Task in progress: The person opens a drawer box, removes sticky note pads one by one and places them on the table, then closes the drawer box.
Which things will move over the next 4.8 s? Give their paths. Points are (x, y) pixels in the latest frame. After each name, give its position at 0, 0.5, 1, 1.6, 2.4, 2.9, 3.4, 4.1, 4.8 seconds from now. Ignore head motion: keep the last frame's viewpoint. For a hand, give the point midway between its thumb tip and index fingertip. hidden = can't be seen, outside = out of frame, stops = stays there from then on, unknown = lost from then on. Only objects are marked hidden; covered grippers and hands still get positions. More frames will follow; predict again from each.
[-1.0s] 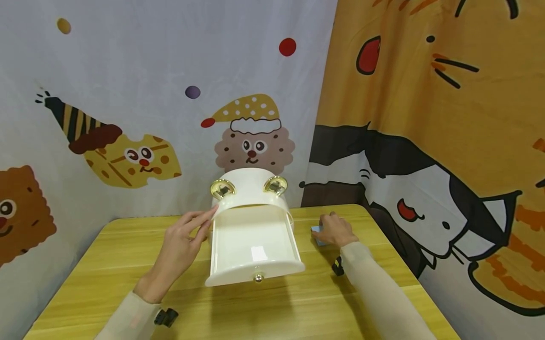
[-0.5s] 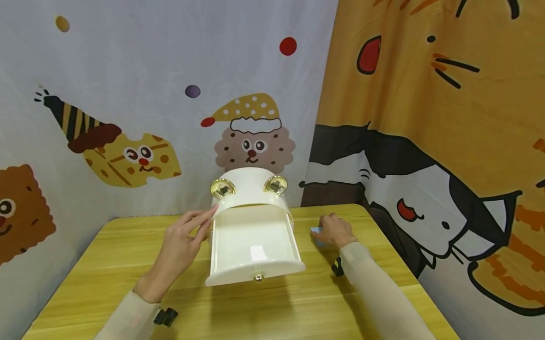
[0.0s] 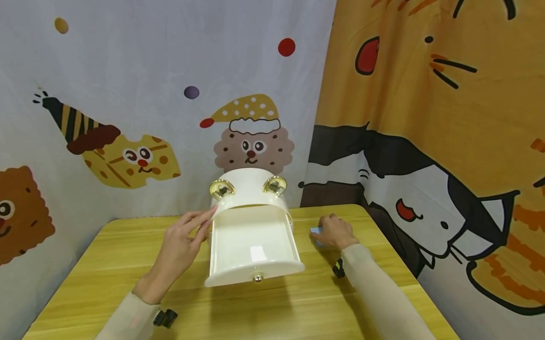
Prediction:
right hand: (317, 232) (317, 230) (315, 227) (312, 225) (311, 227) (309, 229) (305, 230) (299, 235) (287, 248)

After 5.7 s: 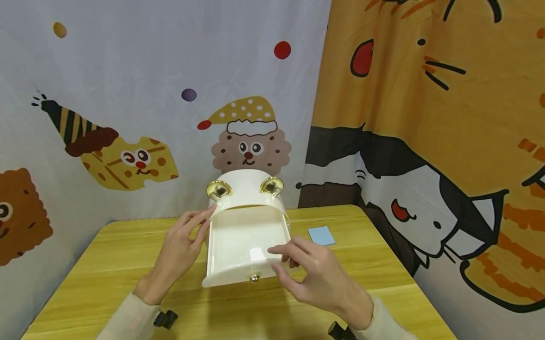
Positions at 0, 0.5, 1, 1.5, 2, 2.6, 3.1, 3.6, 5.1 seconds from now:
white drawer with arched front and gold knob: (250, 249) (250, 249) (250, 249) (250, 250) (250, 250) (247, 246) (248, 237) (247, 229) (247, 221)
right hand: (272, 262) (267, 270) (261, 280) (256, 286) (253, 286) (251, 277) (249, 260) (249, 243) (246, 227)

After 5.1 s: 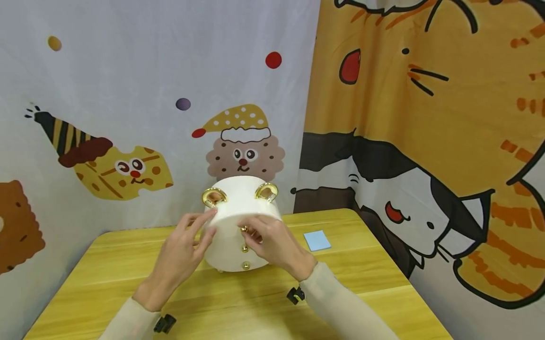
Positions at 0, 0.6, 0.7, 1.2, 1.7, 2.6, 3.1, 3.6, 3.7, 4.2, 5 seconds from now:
right hand: (242, 232) (242, 246) (243, 248) (242, 255) (243, 254) (245, 256) (245, 257) (245, 260) (245, 260) (246, 264) (246, 270)

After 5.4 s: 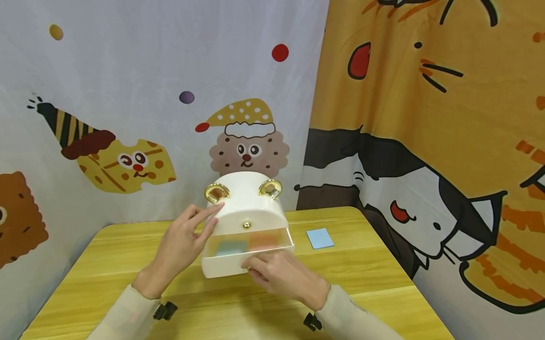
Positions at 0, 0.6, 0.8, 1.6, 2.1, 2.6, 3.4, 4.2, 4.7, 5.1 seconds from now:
white rectangular drawer with gold knob: (247, 252) (247, 255) (247, 255) (248, 259) (247, 261) (247, 264) (248, 268) stops
right hand: (248, 272) (248, 277) (248, 279) (249, 286) (249, 291) (248, 296) (249, 304) (251, 311) stops

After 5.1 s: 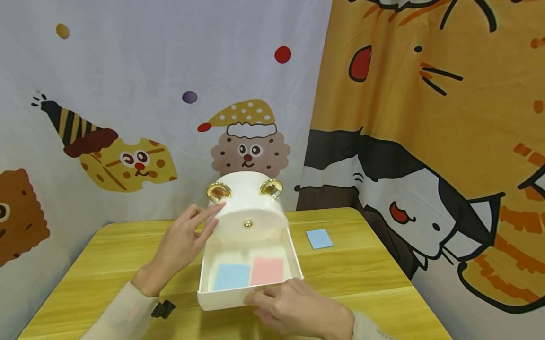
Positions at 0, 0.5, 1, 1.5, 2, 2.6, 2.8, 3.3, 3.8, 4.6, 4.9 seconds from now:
right hand: (253, 312) (256, 297) (252, 278) (243, 266) (238, 266) (236, 274) (236, 278) (240, 278) (240, 273) (232, 279) (232, 280)

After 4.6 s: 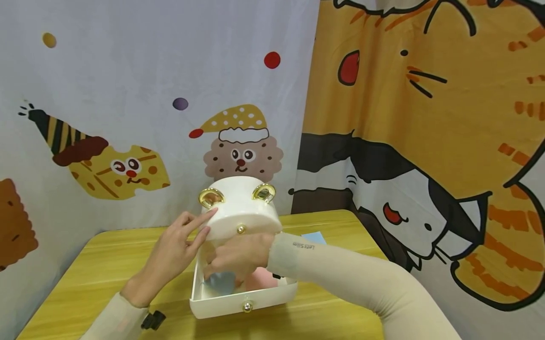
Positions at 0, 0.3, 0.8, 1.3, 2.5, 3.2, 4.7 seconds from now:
blue sticky note pad: (221, 281) (222, 282) (223, 282) (225, 279) (234, 264) (252, 252) (281, 237)
right hand: (225, 285) (225, 286) (224, 288) (225, 285) (231, 270) (248, 260) (277, 242)

